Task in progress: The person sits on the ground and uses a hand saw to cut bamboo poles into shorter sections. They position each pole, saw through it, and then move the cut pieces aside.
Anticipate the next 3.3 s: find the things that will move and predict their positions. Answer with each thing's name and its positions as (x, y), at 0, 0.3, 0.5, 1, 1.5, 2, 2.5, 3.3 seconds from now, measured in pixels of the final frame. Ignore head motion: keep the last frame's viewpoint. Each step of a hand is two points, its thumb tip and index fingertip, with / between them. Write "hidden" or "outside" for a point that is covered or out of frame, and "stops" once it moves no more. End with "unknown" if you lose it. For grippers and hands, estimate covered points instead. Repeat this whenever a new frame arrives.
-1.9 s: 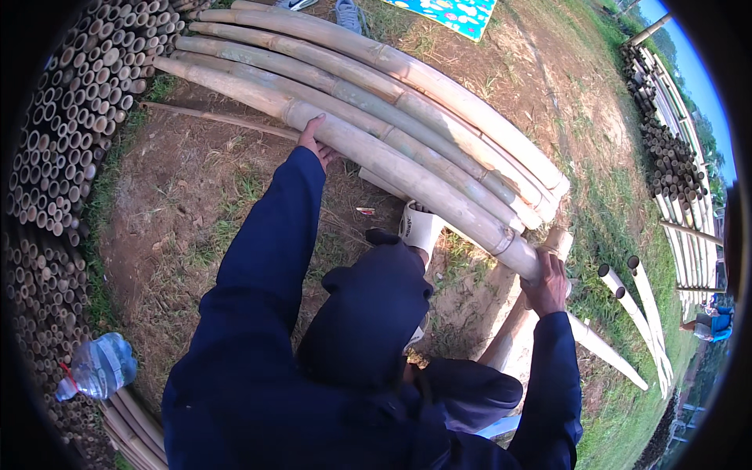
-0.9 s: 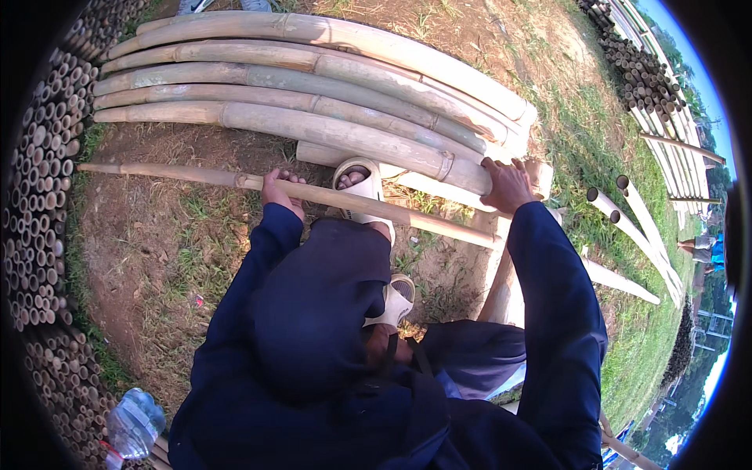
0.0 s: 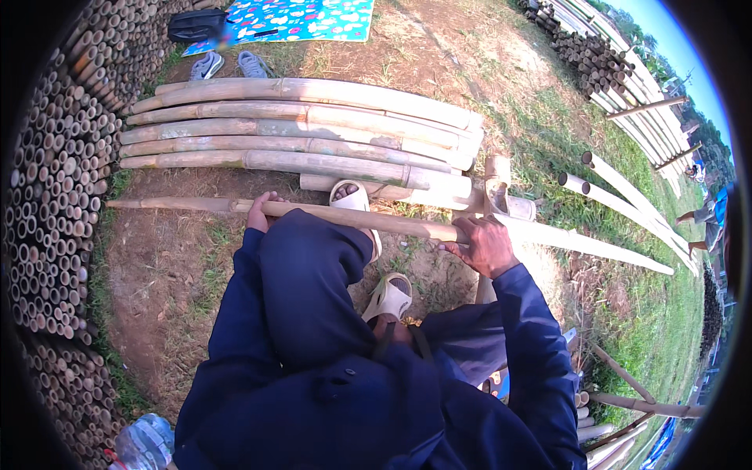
thick cut bamboo section: (280, 162) (280, 162) (280, 162) (280, 162) (280, 162) (304, 170) (305, 199) (311, 208)
thin bamboo stick: (288, 210) (276, 224) (271, 237) (252, 252) (239, 232) stops
left hand: (264, 191)/(270, 195) (264, 201)/(274, 203) (274, 207)/(286, 209) (265, 216)/(280, 217) (309, 261)/(279, 221) (307, 264)/(269, 223) (304, 267)/(270, 223) (297, 264)/(260, 222)
right hand: (441, 251)/(460, 227) (445, 259)/(457, 243) (440, 278)/(449, 266) (426, 292)/(426, 289) (422, 218)/(433, 193) (402, 203)/(414, 174) (416, 226)/(414, 214) (399, 249)/(411, 223)

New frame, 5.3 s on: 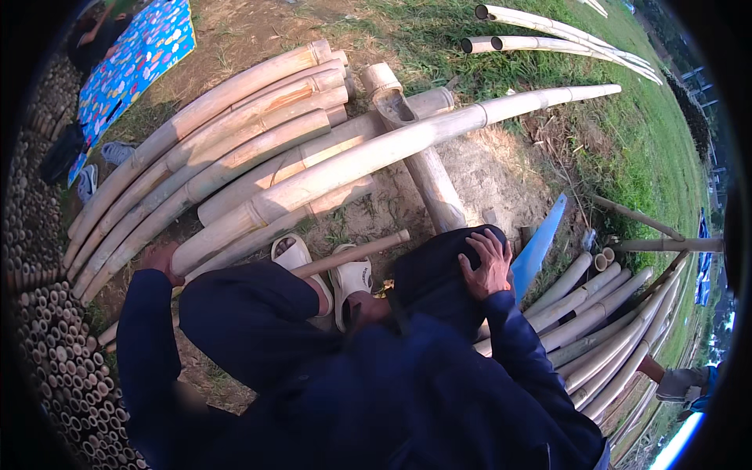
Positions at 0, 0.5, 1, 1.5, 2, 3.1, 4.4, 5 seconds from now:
long thick bamboo pole: (411, 139) (348, 188) (371, 181) (391, 169) (299, 165) (250, 231) (211, 235) (221, 240)
left hand: (188, 280)/(186, 245) (158, 321)/(146, 285) (293, 156)/(286, 153) (390, 193)/(375, 165) (248, 218)/(242, 180) (198, 278)/(182, 252) (181, 290)/(162, 269) (190, 282)/(176, 256)
right hand: (462, 258)/(469, 238) (462, 247)/(467, 229) (460, 248)/(467, 231) (461, 247)/(467, 231) (466, 251)/(471, 233) (420, 180)/(398, 138) (321, 189)/(297, 165) (334, 200)/(301, 174)

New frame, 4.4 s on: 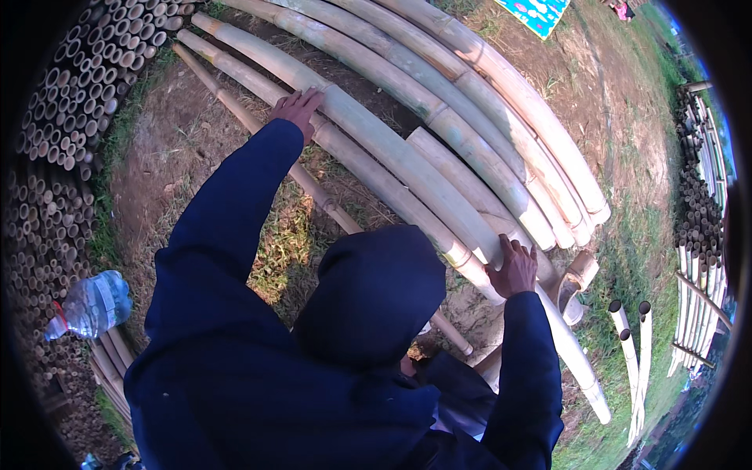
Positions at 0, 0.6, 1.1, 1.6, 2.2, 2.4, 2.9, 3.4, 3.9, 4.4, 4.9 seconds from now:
thin bamboo stick: (314, 190) (314, 190) (314, 190) (314, 190) (307, 180) (315, 176) (351, 155) (358, 122) (355, 127) (364, 130) (363, 125)
long thick bamboo pole: (423, 180) (425, 197) (427, 190) (426, 188) (420, 193) (419, 196) (431, 218) stops
left hand: (304, 125)/(320, 91) (319, 134)/(343, 105) (317, 128)/(336, 94) (323, 127)/(319, 90) (320, 166)/(322, 178) (323, 157)/(324, 169) (352, 120)/(353, 137) (344, 88)/(335, 95) (353, 99)/(335, 115) (358, 100)/(334, 116) (350, 89)/(317, 106)
right hand: (487, 267)/(503, 235) (481, 284)/(498, 245) (496, 282)/(503, 243) (488, 278)/(504, 232) (487, 284)/(500, 245) (485, 285)/(503, 248) (497, 307)/(503, 280) (483, 269)/(489, 236) (468, 267)/(487, 232) (482, 266)/(493, 235) (484, 257)/(493, 223)

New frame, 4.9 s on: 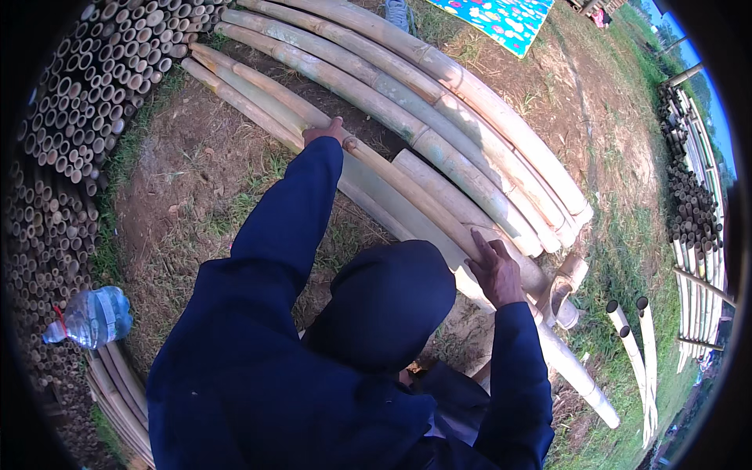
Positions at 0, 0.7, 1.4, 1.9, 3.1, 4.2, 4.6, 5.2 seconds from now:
thin bamboo stick: (353, 146) (357, 152) (349, 140) (371, 161) (368, 153) (388, 179) (377, 177) (360, 161)
left hand: (342, 117)/(312, 134) (352, 133)/(317, 139) (339, 118)/(319, 131) (378, 152)/(360, 133) (450, 255)/(454, 224) (420, 255)/(438, 225) (417, 255)/(434, 226) (427, 264)/(447, 230)
right hand: (470, 264)/(476, 230) (470, 280)/(476, 251) (477, 263)/(482, 230) (465, 268)/(472, 244) (474, 260)/(479, 236) (455, 265)/(462, 245) (462, 290)/(482, 261) (476, 296)/(490, 267)

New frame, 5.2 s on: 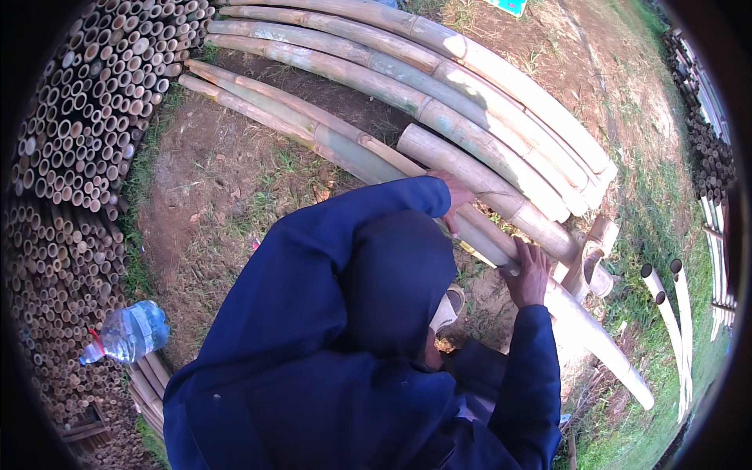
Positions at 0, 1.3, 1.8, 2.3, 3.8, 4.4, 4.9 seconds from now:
thin bamboo stick: (367, 141) (412, 170) (408, 161) (407, 159) (417, 168) (428, 177) (429, 177)
long thick bamboo pole: (482, 243) (542, 288) (556, 291) (557, 291) (546, 282) (531, 278) (530, 277)
hand saw with orange handle: (554, 421) (554, 421) (509, 424) (504, 421) (551, 456) (542, 364) (545, 353)
left hand: (450, 239)/(467, 201) (472, 250)/(482, 221) (473, 246)/(483, 211) (469, 239)/(477, 203) (474, 245)/(486, 211) (476, 247)/(486, 219) (476, 246)/(488, 218)
right hand: (505, 268)/(516, 236) (536, 401)/(548, 398) (448, 410)/(454, 413) (455, 409)/(461, 408) outside (492, 390)/(502, 385) (493, 384)/(498, 382)

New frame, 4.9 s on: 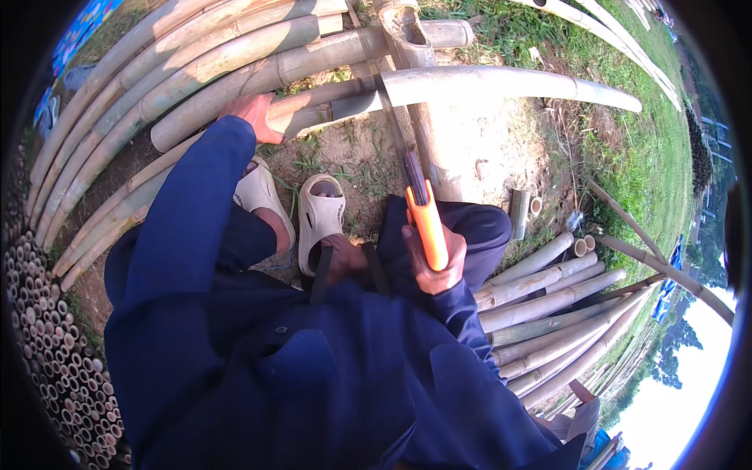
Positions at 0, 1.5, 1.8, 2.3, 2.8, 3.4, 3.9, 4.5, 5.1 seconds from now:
hand saw with orange handle: (405, 156) (398, 125) (403, 158) (410, 189) (419, 205) (411, 178) (399, 162) (423, 202) (403, 130)
left hand: (278, 136)/(269, 105) (300, 113)/(282, 81) (292, 134)/(283, 100) (292, 136)/(283, 100) (295, 135)/(284, 99) (299, 131)/(287, 93) (299, 133)/(285, 94) (295, 138)/(288, 96) (302, 133)/(292, 94)
right hand: (406, 230)/(413, 223) (395, 198)/(400, 191) (404, 234)/(407, 225) (417, 271)/(422, 249) (423, 290)/(430, 266) (415, 255)/(421, 245) (400, 245)/(406, 239) (427, 280)/(431, 263) (407, 213)/(412, 216)

